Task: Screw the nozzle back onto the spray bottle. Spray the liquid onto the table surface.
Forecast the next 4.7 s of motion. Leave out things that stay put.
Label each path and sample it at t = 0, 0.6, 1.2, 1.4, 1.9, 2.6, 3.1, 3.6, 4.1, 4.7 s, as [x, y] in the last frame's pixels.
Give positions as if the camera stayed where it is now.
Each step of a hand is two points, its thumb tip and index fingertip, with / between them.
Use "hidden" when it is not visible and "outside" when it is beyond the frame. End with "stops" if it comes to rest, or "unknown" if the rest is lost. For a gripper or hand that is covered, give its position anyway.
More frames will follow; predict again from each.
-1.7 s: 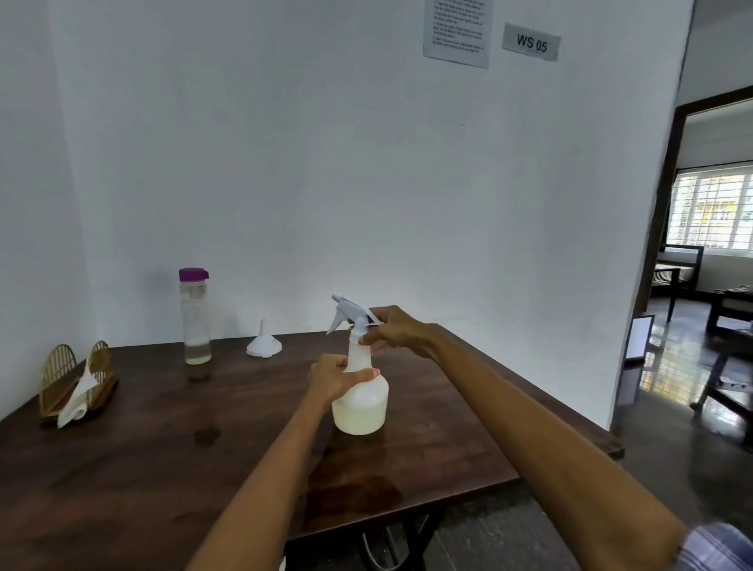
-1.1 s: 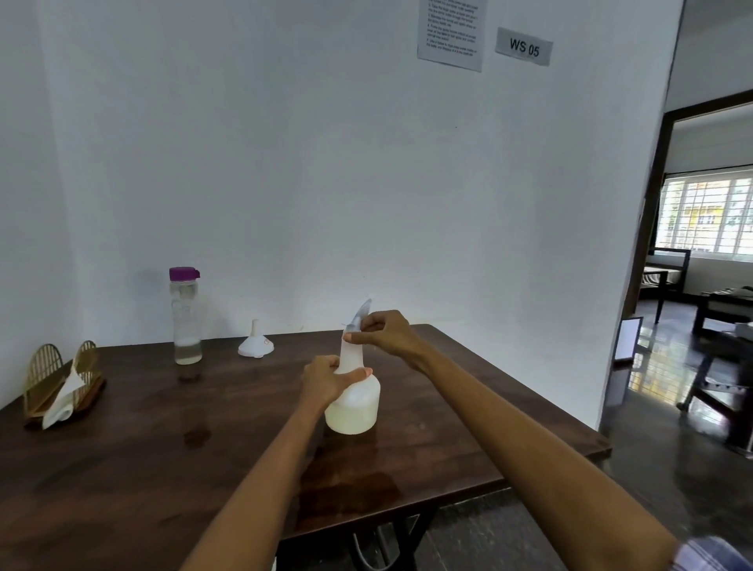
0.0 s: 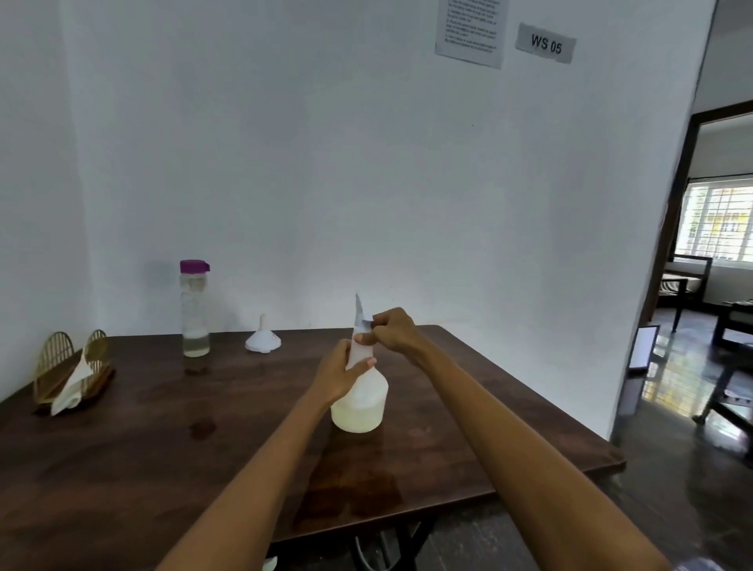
translucent spray bottle: [359, 398] [363, 397] [360, 395] [359, 394] [362, 395] [352, 432] [372, 536] [359, 566] outside outside
white trigger spray nozzle: [360, 314] [356, 310] [355, 312] [351, 310] [353, 310] [320, 326] [269, 421] [270, 439] [279, 463] [298, 478]
left hand: [373, 354]/[362, 346] [373, 343]/[368, 340] [369, 345]/[367, 346] [369, 344]/[370, 343] [369, 343]/[368, 342] [108, 418]/[117, 399] [26, 457]/[40, 434] [44, 477]/[57, 447] [55, 483]/[67, 456] [65, 486]/[79, 453]
right hand: [357, 336]/[366, 342] [358, 334]/[358, 333] [356, 335]/[360, 338] [357, 336]/[358, 332] [352, 334]/[356, 336] [311, 342]/[294, 335] [230, 437]/[241, 453] [250, 466]/[240, 467] [241, 470]/[245, 477] [267, 487]/[269, 508]

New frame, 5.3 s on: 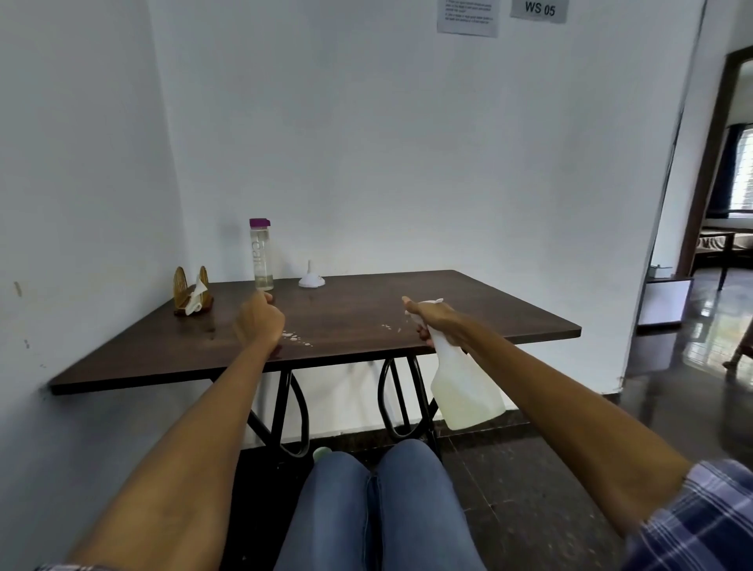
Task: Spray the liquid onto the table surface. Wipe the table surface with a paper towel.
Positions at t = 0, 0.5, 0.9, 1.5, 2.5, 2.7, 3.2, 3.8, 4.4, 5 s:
translucent spray bottle: [464, 386] [450, 385] [463, 386] [404, 388] [469, 374] [466, 337] [396, 291] [369, 267] [364, 264] [362, 263]
white trigger spray nozzle: [424, 307] [420, 303] [429, 305] [353, 306] [424, 295] [436, 257] [406, 237] [375, 231] [365, 231] [364, 227]
left hand: [264, 308]/[265, 297] [263, 309]/[263, 298] [266, 306]/[266, 296] [239, 311]/[241, 301] [263, 305]/[264, 297] [273, 287]/[273, 278] [374, 272]/[363, 263] [365, 261]/[361, 258] [364, 267]/[357, 257] [333, 249]/[330, 242]
right hand: [403, 298]/[410, 316] [402, 306]/[402, 309] [413, 311]/[413, 314] [335, 317]/[330, 321] [419, 307]/[420, 306] [430, 259]/[426, 270] [391, 241]/[402, 241] [367, 266]/[374, 259] [366, 263]/[371, 254] [348, 242]/[348, 244]

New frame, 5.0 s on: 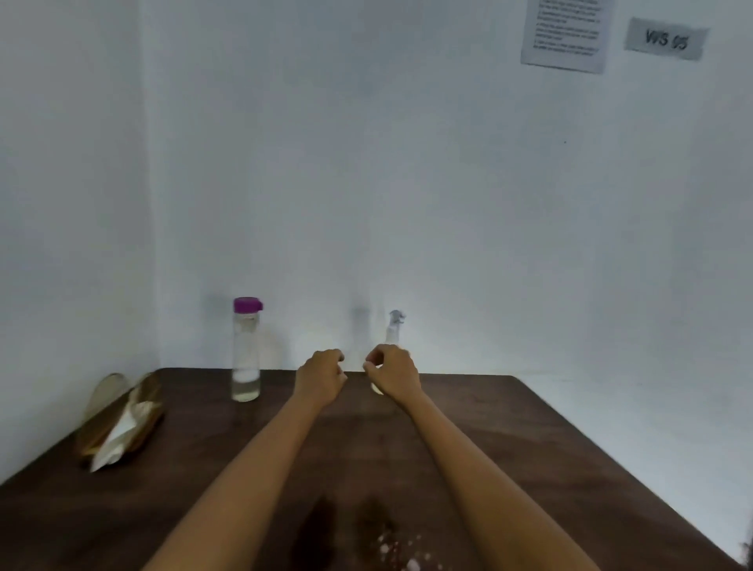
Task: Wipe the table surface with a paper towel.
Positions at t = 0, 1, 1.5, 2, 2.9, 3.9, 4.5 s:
white paper towel: [127, 424] [119, 422] [208, 453] [183, 544] [541, 532] outside outside
left hand: [342, 369]/[340, 354] [58, 478]/[81, 443] [49, 496]/[64, 468] [52, 530]/[72, 488] [111, 525]/[122, 499] outside outside
right hand: [367, 362]/[367, 363] [108, 420]/[116, 424] [172, 416]/[171, 433] outside [476, 522]/[513, 546] outside outside

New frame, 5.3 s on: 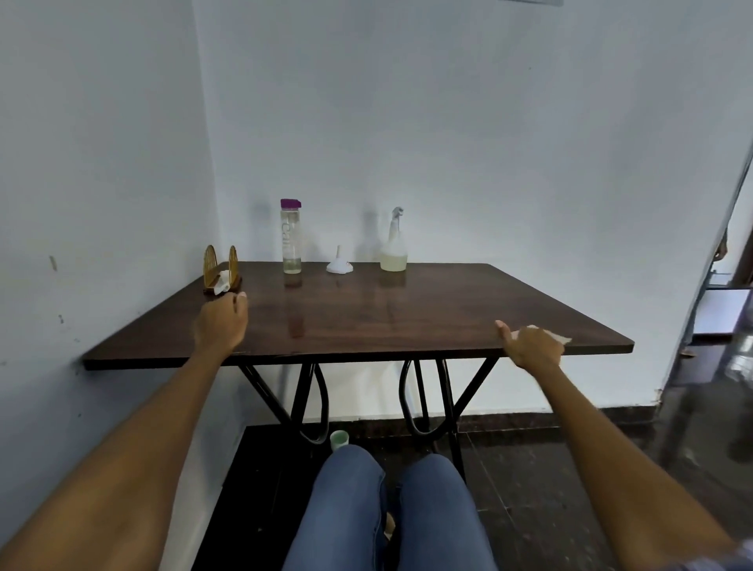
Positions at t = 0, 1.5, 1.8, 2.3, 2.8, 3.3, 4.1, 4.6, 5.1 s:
white paper towel: [542, 337] [266, 345] [216, 346] [255, 304] [406, 284] [514, 294] [323, 318] [588, 337] [280, 349]
left hand: [238, 291]/[236, 317] [193, 277]/[193, 305] [180, 275]/[181, 304] [216, 267]/[218, 293] [282, 269]/[277, 290] [275, 273]/[271, 293] [280, 278]/[274, 300] [269, 275]/[264, 306] [190, 288]/[190, 318]
right hand: [498, 320]/[525, 344] [256, 357]/[261, 352] [202, 359]/[211, 352] [243, 311]/[254, 298] [394, 292]/[403, 284] [501, 296]/[507, 300] [318, 330]/[323, 325] [592, 337]/[591, 341] [277, 361]/[278, 346]

